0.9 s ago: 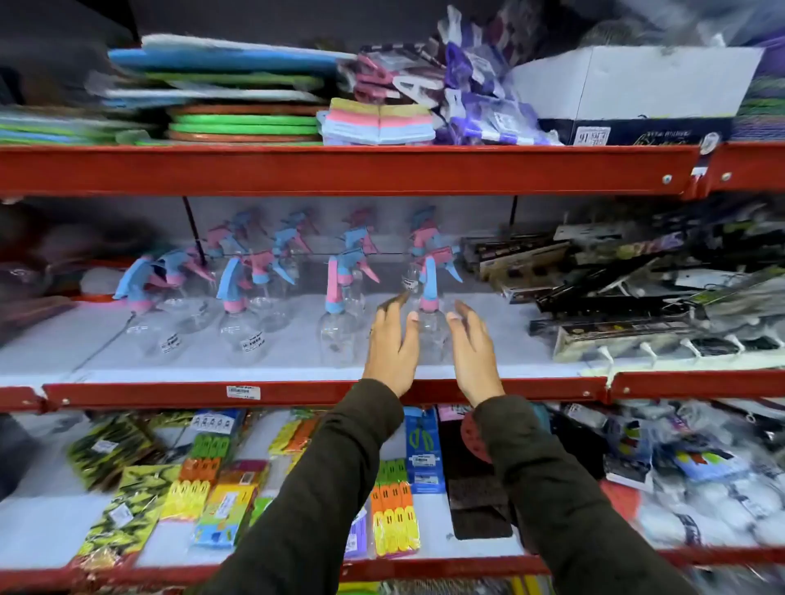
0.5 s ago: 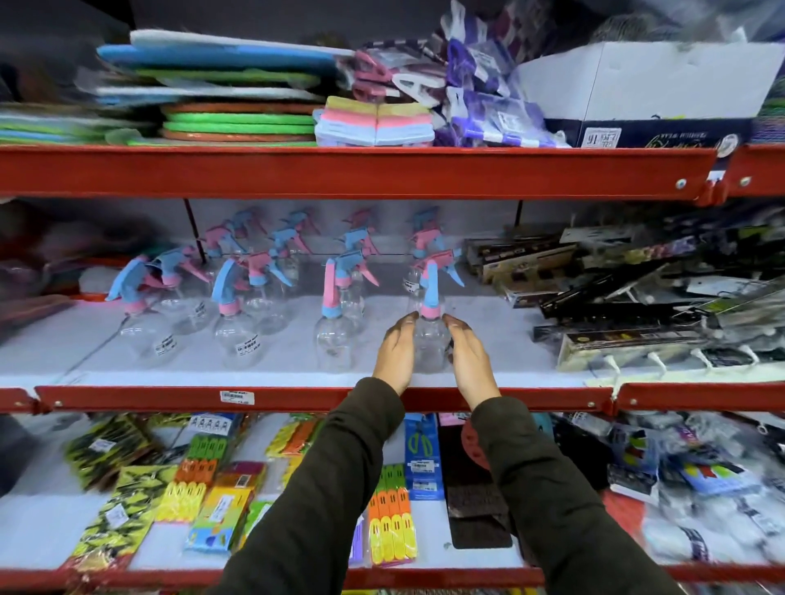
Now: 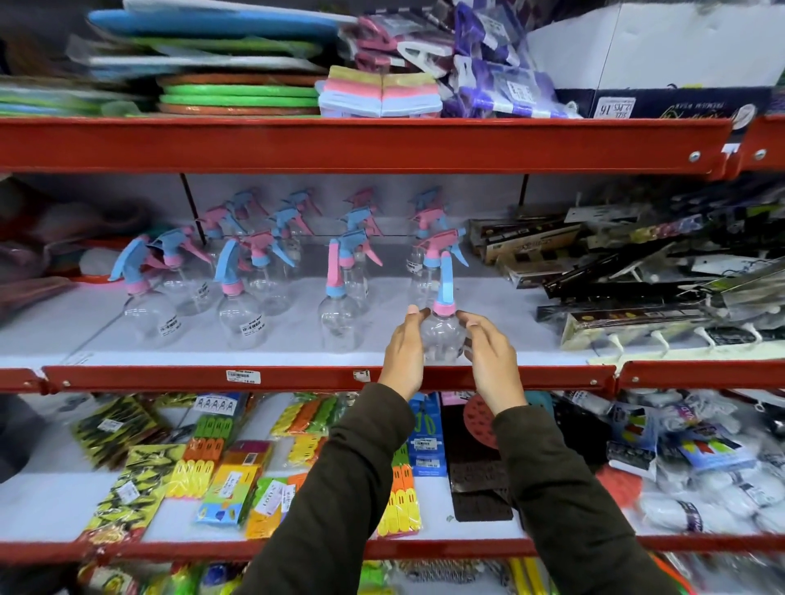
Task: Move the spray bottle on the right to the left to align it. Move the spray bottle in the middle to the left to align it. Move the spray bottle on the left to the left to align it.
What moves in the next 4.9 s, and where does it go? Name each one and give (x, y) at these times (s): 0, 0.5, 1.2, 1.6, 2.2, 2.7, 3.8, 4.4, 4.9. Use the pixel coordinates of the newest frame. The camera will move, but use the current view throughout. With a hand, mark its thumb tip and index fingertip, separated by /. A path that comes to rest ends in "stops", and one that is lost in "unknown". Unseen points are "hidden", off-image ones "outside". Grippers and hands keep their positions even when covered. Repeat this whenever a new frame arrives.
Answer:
clear spray bottle with pink head: (336, 302) (336, 302) (336, 309) (333, 320) stops
clear spray bottle with blue head: (235, 301) (235, 301) (235, 301) (235, 301) (235, 301) (233, 301) (230, 318) stops
clear spray bottle with blue head: (143, 299) (143, 299) (143, 299) (143, 299) (143, 299) (143, 299) (143, 299) (119, 315) (120, 318)
left hand: (418, 304)/(435, 307) (363, 315)/(383, 301) (307, 298)/(332, 302) (301, 305)/(329, 308) (209, 305)/(214, 292) (197, 289)/(240, 300) (63, 299)/(80, 285) (55, 303)/(125, 312) (74, 326)/(103, 321)
right hand: (469, 323)/(451, 314) (439, 322)/(419, 312) (354, 309)/(340, 306) (354, 320)/(345, 311) (272, 320)/(266, 310) (248, 303)/(238, 297) (138, 311)/(158, 298) (113, 315)/(119, 317) (115, 314)/(126, 314)

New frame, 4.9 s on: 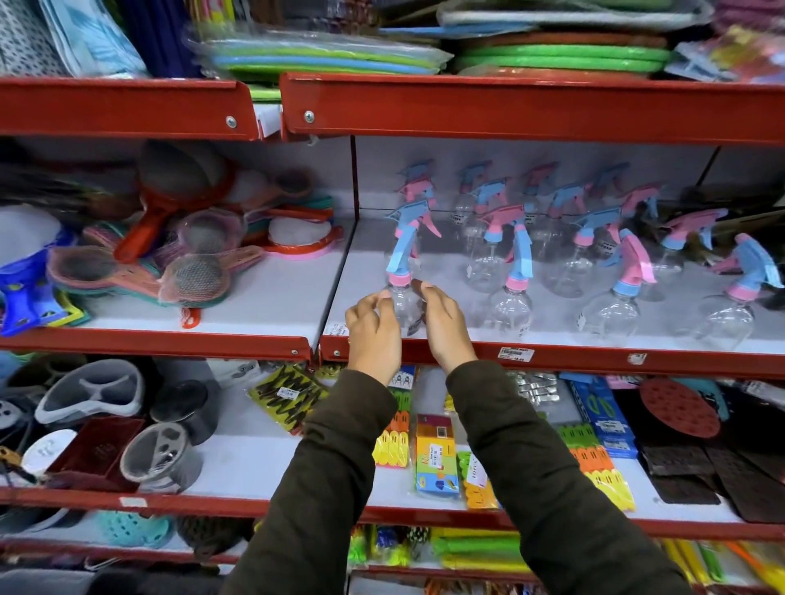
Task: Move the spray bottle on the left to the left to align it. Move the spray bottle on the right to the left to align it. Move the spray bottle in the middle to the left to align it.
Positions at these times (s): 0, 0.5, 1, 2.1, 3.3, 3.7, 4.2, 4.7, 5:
left hand: (383, 297)/(383, 293) (376, 285)/(384, 282) (407, 294)/(401, 275) (494, 293)/(488, 284) (625, 312)/(599, 299) (628, 297)/(610, 298) (612, 301)/(607, 300) (639, 306)/(614, 286) (751, 321)/(729, 305)
right hand: (422, 287)/(405, 286) (428, 307)/(410, 295) (476, 307)/(461, 293) (545, 298)/(523, 290) (646, 302)/(621, 292) (665, 310)/(641, 306) (661, 309)/(634, 299) (682, 319)/(662, 306) (780, 326)/(763, 326)

